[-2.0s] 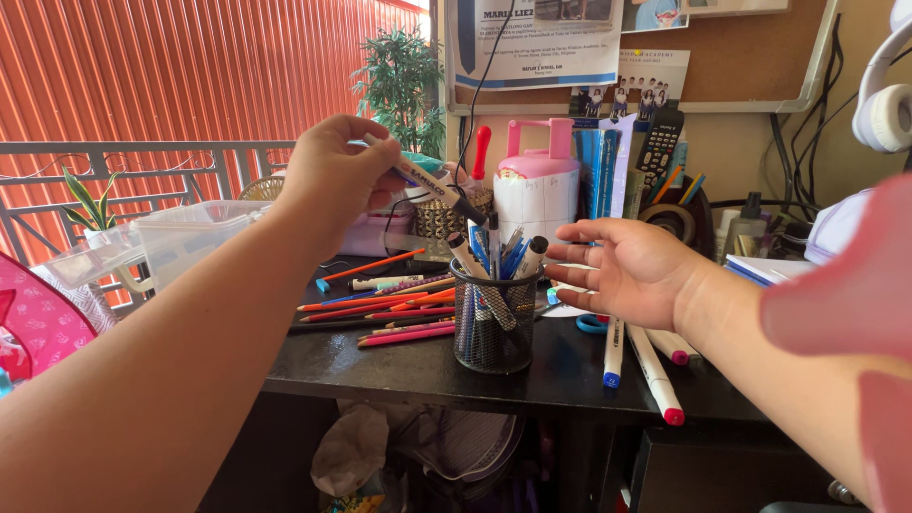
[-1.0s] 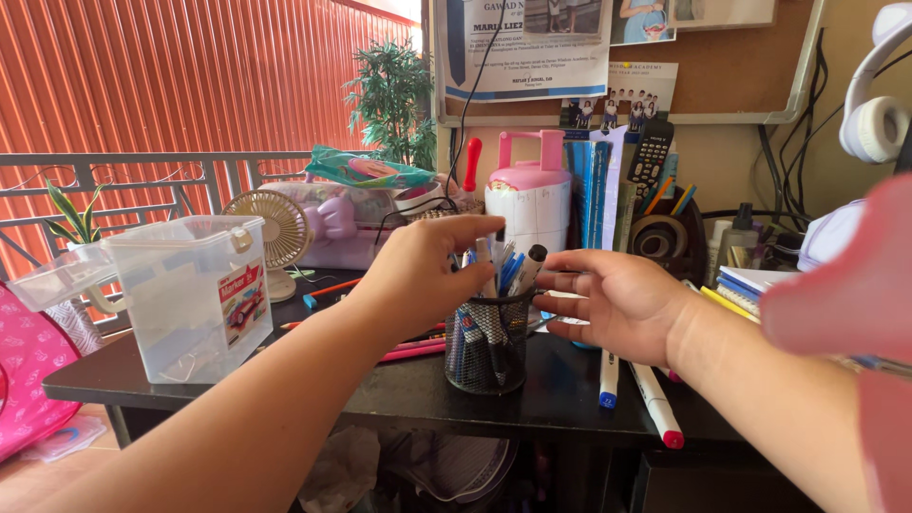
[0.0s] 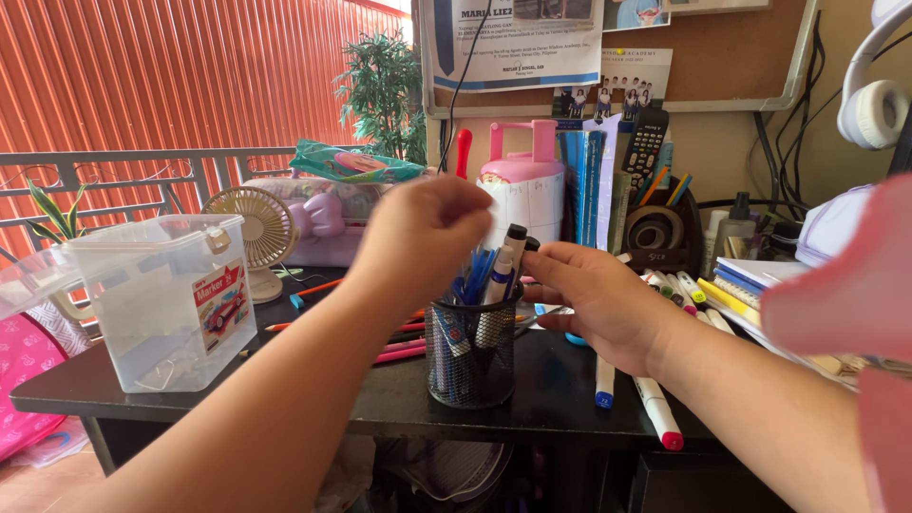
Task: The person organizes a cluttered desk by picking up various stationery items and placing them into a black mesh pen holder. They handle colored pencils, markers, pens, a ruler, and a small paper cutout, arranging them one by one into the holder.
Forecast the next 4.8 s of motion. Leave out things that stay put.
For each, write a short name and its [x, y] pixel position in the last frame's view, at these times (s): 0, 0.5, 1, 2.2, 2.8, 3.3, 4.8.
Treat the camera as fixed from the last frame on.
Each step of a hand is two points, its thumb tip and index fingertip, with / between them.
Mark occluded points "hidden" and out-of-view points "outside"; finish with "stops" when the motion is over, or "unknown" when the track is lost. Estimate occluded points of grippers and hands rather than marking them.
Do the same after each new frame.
blue and white glue tube: [450, 325] [454, 321] [460, 311] [436, 280] [436, 280] [436, 280] hidden
slim white pen: [365, 304] [365, 304] [365, 304] [365, 304] [365, 304] [372, 291] [456, 273]
left hand: [482, 219]/[480, 210] [440, 261]/[442, 237] [451, 239]/[451, 226] [303, 48]/[321, 45] [356, 283]/[355, 279] [351, 291]/[354, 288] [452, 227]/[438, 230]
right hand: [530, 255]/[516, 272] [512, 289]/[505, 276] [498, 296]/[510, 284] [497, 305]/[501, 292] [567, 243]/[534, 266] [555, 258]/[528, 286] [556, 265]/[526, 294]

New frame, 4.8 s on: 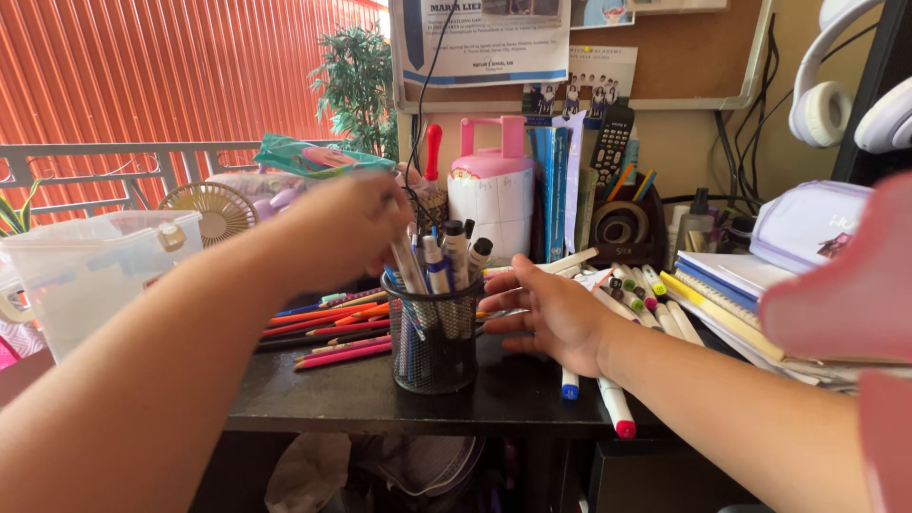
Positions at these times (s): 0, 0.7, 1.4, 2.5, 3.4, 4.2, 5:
white marker with black cap: [456, 258] [456, 258] [404, 255] [405, 267] [407, 257] [391, 255] [399, 261]
white and blue correction pen: [437, 271] [431, 261] [425, 252] [423, 261] [420, 261] [409, 262] [417, 270]
pen with yellow cap: hidden hidden hidden hidden [446, 230] [526, 121] hidden
left hand: [411, 219]/[399, 223] [417, 266]/[374, 230] [444, 280]/[383, 202] [410, 221]/[397, 202] [422, 261]/[408, 222] [407, 260]/[397, 218] [412, 265]/[407, 226]
right hand: [519, 257]/[492, 287] [466, 256]/[471, 220] [453, 258]/[443, 244] [514, 213]/[492, 228] [479, 259]/[475, 253] [474, 295]/[464, 258] [488, 258]/[470, 255]

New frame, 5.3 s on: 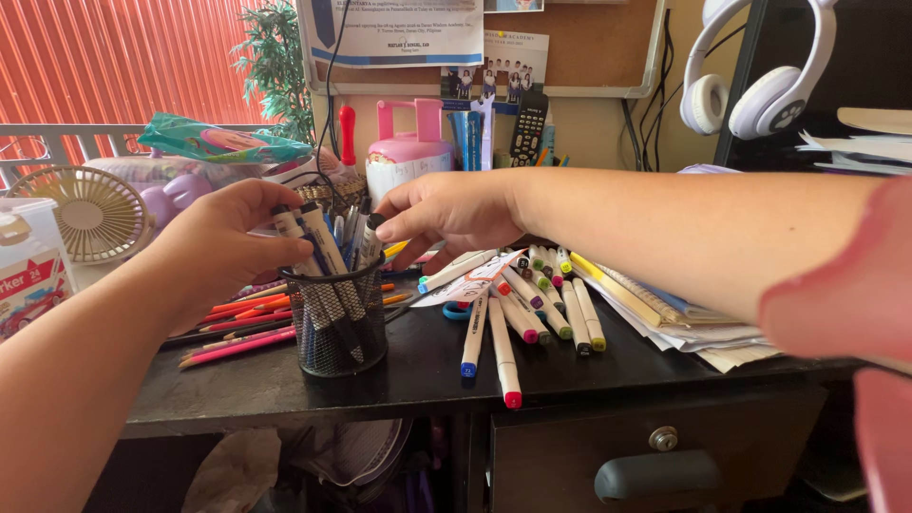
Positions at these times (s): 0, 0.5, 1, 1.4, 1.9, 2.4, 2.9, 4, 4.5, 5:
white marker with black cap: [299, 248] [301, 239] [341, 238] [317, 244] stops
white and blue correction pen: [318, 255] [286, 249] [326, 244] [310, 250] stops
left hand: [310, 248]/[307, 209] [318, 252]/[309, 245] [353, 241]/[352, 221] [257, 217]/[257, 212] [366, 262]/[361, 256] [337, 233]/[338, 228] [291, 115]/[308, 106] [268, 135]/[283, 142] [215, 206]/[219, 209] [206, 244]/[213, 247]
right hand: [382, 233]/[369, 235] [375, 226]/[373, 219] [376, 210]/[373, 226] [426, 173]/[418, 188] [425, 207]/[418, 223] [425, 217]/[419, 232] [420, 200]/[416, 215] [459, 228]/[455, 231] [436, 252]/[432, 245] [413, 264]/[406, 259]

